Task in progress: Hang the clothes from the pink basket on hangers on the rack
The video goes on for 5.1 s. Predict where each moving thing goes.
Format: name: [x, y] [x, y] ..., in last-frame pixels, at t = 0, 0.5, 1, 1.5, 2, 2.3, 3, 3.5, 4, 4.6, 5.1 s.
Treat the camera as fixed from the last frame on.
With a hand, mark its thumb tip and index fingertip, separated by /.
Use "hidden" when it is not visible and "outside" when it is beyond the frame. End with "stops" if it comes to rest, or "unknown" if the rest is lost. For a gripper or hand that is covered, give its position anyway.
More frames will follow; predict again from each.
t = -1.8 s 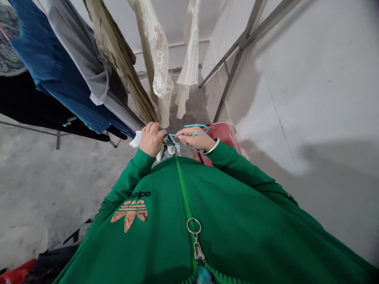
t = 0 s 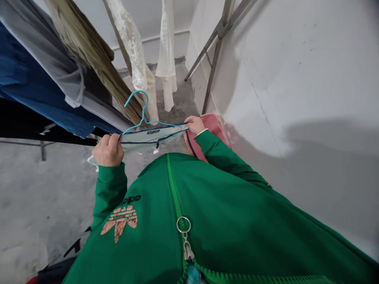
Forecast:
white top with navy trim: [149, 139] [152, 140] [149, 134] [156, 132] [160, 132] [161, 126] [162, 130] [161, 122] [161, 127] [156, 123] [157, 118]
turquoise wire hanger: [146, 126] [149, 126] [148, 121] [146, 118] [148, 114] [150, 108] [155, 101] [148, 100] [150, 103] [142, 106] [142, 101]
left hand: [120, 137]/[119, 138] [123, 136]/[124, 137] [122, 132]/[122, 132] [124, 128]/[124, 127] [120, 131]/[121, 124] [117, 124]/[115, 114] [125, 111]/[128, 112] [122, 111]/[124, 112] [120, 112]/[122, 111] [110, 117]/[111, 114] [114, 113]/[114, 110]
right hand: [188, 125]/[184, 123] [191, 126]/[186, 125] [188, 125]/[185, 116] [183, 123]/[180, 124] [190, 116]/[187, 117] [193, 115]/[189, 114] [194, 114]/[190, 106] [202, 103]/[196, 105] [200, 114]/[199, 113] [205, 117]/[204, 116] [196, 106]/[191, 93]

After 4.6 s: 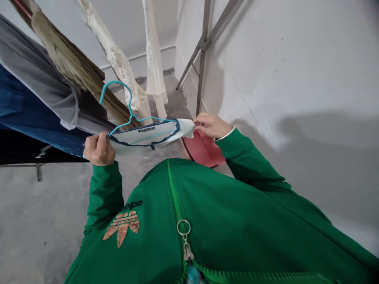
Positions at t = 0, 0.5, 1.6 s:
white top with navy trim: [149, 137] [149, 132] [241, 116]
turquoise wire hanger: [135, 123] [134, 119] [240, 60]
left hand: [106, 136]/[107, 132] [109, 133]/[109, 129] [145, 150]/[146, 150]
right hand: [194, 127]/[193, 126] [183, 119]/[178, 108] [276, 92]/[271, 107]

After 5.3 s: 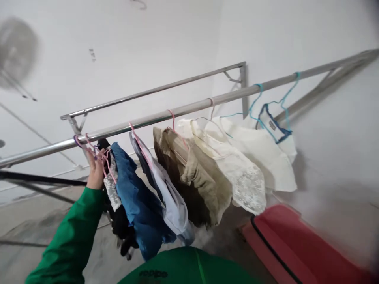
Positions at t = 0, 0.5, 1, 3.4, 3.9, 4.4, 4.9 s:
white top with navy trim: [280, 136] [280, 136] [280, 136] [359, 236] [319, 250] stops
turquoise wire hanger: [282, 108] [282, 108] [282, 108] [337, 125] [338, 110] [320, 111] [320, 111]
plain off-white top: [264, 154] [264, 154] [264, 154] [264, 154] [264, 154] [248, 162] [254, 170]
khaki garment: [192, 174] [210, 167] [217, 159] stops
dark pink wire hanger: [176, 130] [182, 127] [198, 123] stops
light grey garment: [166, 193] [216, 211] [220, 195] stops
blue top: [139, 205] [206, 223] [204, 184] stops
black top with lace panel: [117, 205] [188, 190] [202, 177] stops
purple wire hanger: [83, 147] [172, 123] [195, 132] stops
bunch of pink wire hangers: [105, 162] [178, 130] [198, 133] stops
left hand: [96, 159]/[86, 150] [185, 135]/[170, 120] [216, 226]/[237, 223] [318, 170]/[306, 159] [334, 187]/[328, 160] [266, 145]/[250, 133] [292, 197]/[291, 207]

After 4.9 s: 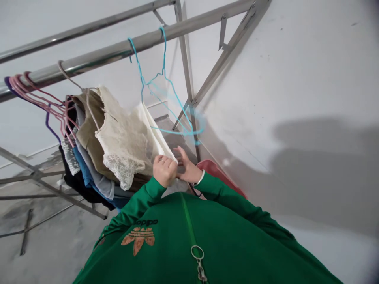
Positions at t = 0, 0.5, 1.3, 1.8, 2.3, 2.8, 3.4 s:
plain off-white top: [160, 142] [173, 183] [230, 186] hidden hidden hidden hidden
cream lace top: [123, 138] [123, 140] [128, 138] [124, 143] [123, 126] [132, 153] [126, 122]
pale pink wire hanger: [86, 96] [88, 96] [92, 104] [91, 103] [97, 105] [98, 111] [86, 117]
left hand: [175, 160]/[174, 168] [119, 143]/[105, 133] [126, 164]/[123, 164] [120, 164]/[121, 164] [130, 166]/[131, 165] [138, 175]/[138, 175] [142, 137]/[141, 135]
right hand: [172, 175]/[174, 149] [165, 177]/[166, 178] [232, 164]/[236, 170] [184, 178]/[180, 168] [109, 154]/[107, 148] [91, 144]/[87, 146] [169, 168]/[166, 164]

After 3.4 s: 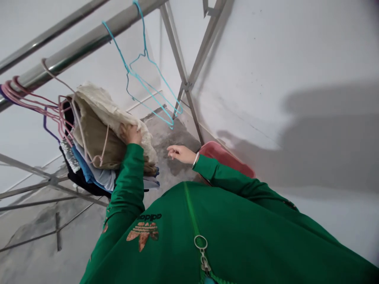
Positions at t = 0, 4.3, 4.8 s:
turquoise wire hanger: [149, 67] [204, 40] [184, 55]
turquoise wire hanger: [136, 83] [200, 42] [178, 55]
cream lace top: [121, 118] hidden [209, 168]
pale pink wire hanger: [82, 118] [198, 34] [176, 47]
left hand: [139, 130]/[139, 128] [189, 34]/[186, 25] [108, 141]/[81, 123]

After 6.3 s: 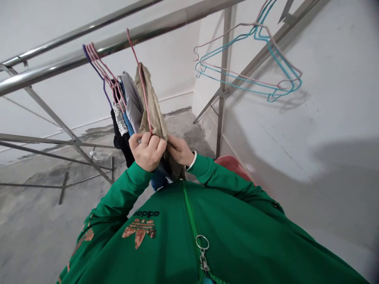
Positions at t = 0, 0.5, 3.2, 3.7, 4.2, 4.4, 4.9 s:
khaki garment: [154, 114] [159, 115] [264, 178] [222, 179] stops
dark pink wire hanger: [142, 83] [146, 77] [160, 87] [149, 88] [216, 68] [231, 61] [247, 44]
left hand: [159, 139]/[162, 147] [166, 137]/[162, 126] [179, 133]/[178, 120] [136, 67]/[125, 57] [211, 38]/[214, 30] [235, 25]/[239, 14] [236, 105]/[239, 95]
right hand: [165, 146]/[159, 146] [167, 138]/[162, 137] [288, 152]/[287, 151] [224, 174]/[224, 175] [237, 179]/[235, 178] [247, 188]/[244, 187] [251, 166]/[244, 164]

